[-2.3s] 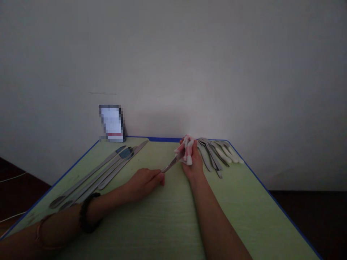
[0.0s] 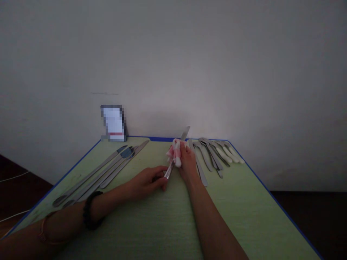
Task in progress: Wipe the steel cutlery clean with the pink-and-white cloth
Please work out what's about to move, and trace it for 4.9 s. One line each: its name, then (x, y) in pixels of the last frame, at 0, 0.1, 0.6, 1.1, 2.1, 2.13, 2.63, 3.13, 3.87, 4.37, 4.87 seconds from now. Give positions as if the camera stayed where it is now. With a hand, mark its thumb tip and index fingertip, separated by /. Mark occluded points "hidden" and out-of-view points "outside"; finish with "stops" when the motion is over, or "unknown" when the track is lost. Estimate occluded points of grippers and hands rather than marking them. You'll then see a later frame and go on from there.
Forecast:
pink-and-white cloth: (175, 152) (175, 152) (177, 151) (166, 151) (163, 152) (163, 152) (164, 155) (164, 147) (171, 147) (181, 143) (169, 147)
steel table knife: (177, 154) (177, 153) (184, 142) (164, 145) (157, 166) (157, 166) (160, 172) (163, 173) (164, 171) (165, 172) (163, 169)
left hand: (168, 180)/(172, 176) (167, 175)/(170, 174) (166, 165)/(162, 179) (152, 148)/(159, 169) (158, 161)/(156, 168) (158, 161)/(157, 169) (161, 167)/(161, 176) (164, 174)/(167, 178) (164, 175)/(166, 181) (164, 178)/(165, 185) (164, 172)/(165, 176)
right hand: (182, 141)/(175, 143) (181, 141)/(174, 144) (182, 140)/(177, 141) (161, 148)/(161, 144) (160, 160)/(156, 158) (161, 160)/(156, 157) (164, 155)/(160, 161) (165, 153)/(169, 145) (174, 138)/(172, 151) (186, 132)/(185, 147) (172, 138)/(172, 154)

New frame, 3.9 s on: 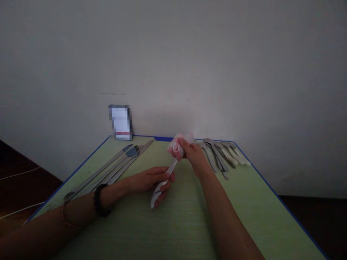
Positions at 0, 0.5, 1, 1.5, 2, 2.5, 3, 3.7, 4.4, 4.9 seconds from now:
pink-and-white cloth: (177, 147) (187, 143) (175, 147) (176, 142) (180, 148) (179, 147) (174, 164) (187, 165) (198, 168) (179, 170)
steel table knife: (170, 170) (172, 172) (169, 169) (169, 163) (167, 165) (164, 145) (159, 150) (164, 152) (168, 153) (166, 157)
left hand: (171, 175)/(172, 180) (170, 178)/(171, 184) (170, 171)/(171, 176) (169, 167)/(170, 172) (166, 166)/(168, 171) (158, 149)/(156, 153) (156, 144)/(159, 143) (153, 147)/(156, 146) (159, 147)/(160, 148) (164, 154)/(161, 161)
right hand: (180, 139)/(178, 151) (193, 133)/(190, 147) (178, 138)/(178, 154) (185, 140)/(183, 136) (184, 149)/(177, 145) (184, 149)/(180, 146) (171, 160)/(177, 166) (183, 159)/(186, 171) (190, 166)/(196, 173) (177, 166)/(183, 173)

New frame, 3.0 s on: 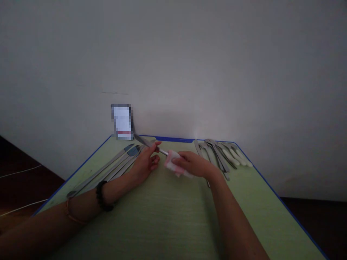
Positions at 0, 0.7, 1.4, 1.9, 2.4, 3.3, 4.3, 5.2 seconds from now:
pink-and-white cloth: (176, 164) (189, 165) (200, 168) (181, 170) (204, 169) (200, 169) (195, 175) (202, 173)
steel table knife: (160, 150) (165, 152) (169, 153) (167, 157) (184, 159) (179, 158) (185, 167) (188, 164)
left hand: (158, 144)/(160, 143) (154, 146)/(158, 146) (160, 146)/(161, 148) (165, 153)/(163, 161) (162, 151)/(161, 159) (162, 151)/(162, 154) (166, 161)/(163, 161) (165, 156)/(159, 157)
right hand: (172, 160)/(178, 166) (184, 160)/(187, 171) (191, 166)/(197, 173) (179, 166)/(184, 173) (196, 165)/(206, 175) (191, 161)/(200, 175) (183, 170)/(200, 179) (194, 169)/(207, 179)

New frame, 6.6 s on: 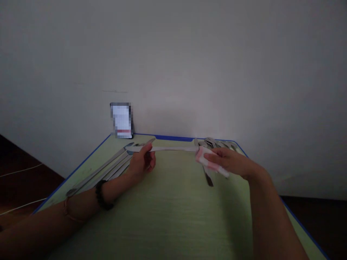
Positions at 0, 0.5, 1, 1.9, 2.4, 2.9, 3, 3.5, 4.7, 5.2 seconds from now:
pink-and-white cloth: (210, 161) (171, 174) stops
steel table knife: (161, 148) (163, 144) (169, 159) (194, 161) (191, 161) (195, 160) (195, 160) (196, 158) stops
left hand: (152, 143)/(152, 157) (152, 141)/(154, 155) (164, 151)/(161, 169) (171, 164)/(165, 174) (172, 166)/(166, 176) stops
right hand: (203, 156)/(212, 166) (185, 153)/(187, 155) (179, 162)/(178, 165) (190, 160)/(193, 159) (191, 157)/(194, 149) (192, 158)/(193, 150) (192, 157)/(191, 149) (195, 156)/(190, 149) (195, 157)/(189, 148) (193, 154)/(191, 151)

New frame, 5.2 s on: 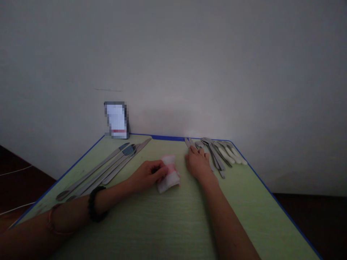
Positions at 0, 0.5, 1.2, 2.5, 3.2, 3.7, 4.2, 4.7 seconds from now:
pink-and-white cloth: (169, 174) (169, 174) (169, 175) (170, 161) (183, 148) (179, 149) (180, 145) (176, 149)
steel table knife: (194, 157) (194, 158) (203, 166) stops
steel table knife: (128, 160) (128, 160) (128, 160) (128, 160) (144, 160) (151, 162) (151, 161) (163, 157)
left hand: (168, 169)/(161, 178) (168, 169)/(160, 179) (168, 169)/(160, 179) (146, 181)/(147, 167) (147, 177)/(147, 161) (141, 168)/(146, 166) (155, 161)/(158, 164) (160, 163)/(162, 156)

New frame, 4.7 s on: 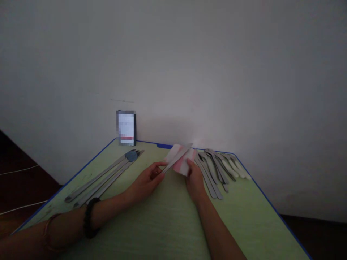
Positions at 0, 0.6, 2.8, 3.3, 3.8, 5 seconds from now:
pink-and-white cloth: (181, 160) (183, 159) hidden (192, 163) hidden (185, 158)
steel table knife: (169, 166) (172, 163) (178, 174) (181, 176) (177, 171) (177, 170)
left hand: (166, 172)/(167, 165) (168, 173)/(163, 177) (169, 184)/(170, 187) (169, 186)/(170, 190) (169, 181)/(168, 188) (172, 178)/(173, 183)
right hand: (188, 157)/(179, 157) (193, 155)/(187, 155) unknown

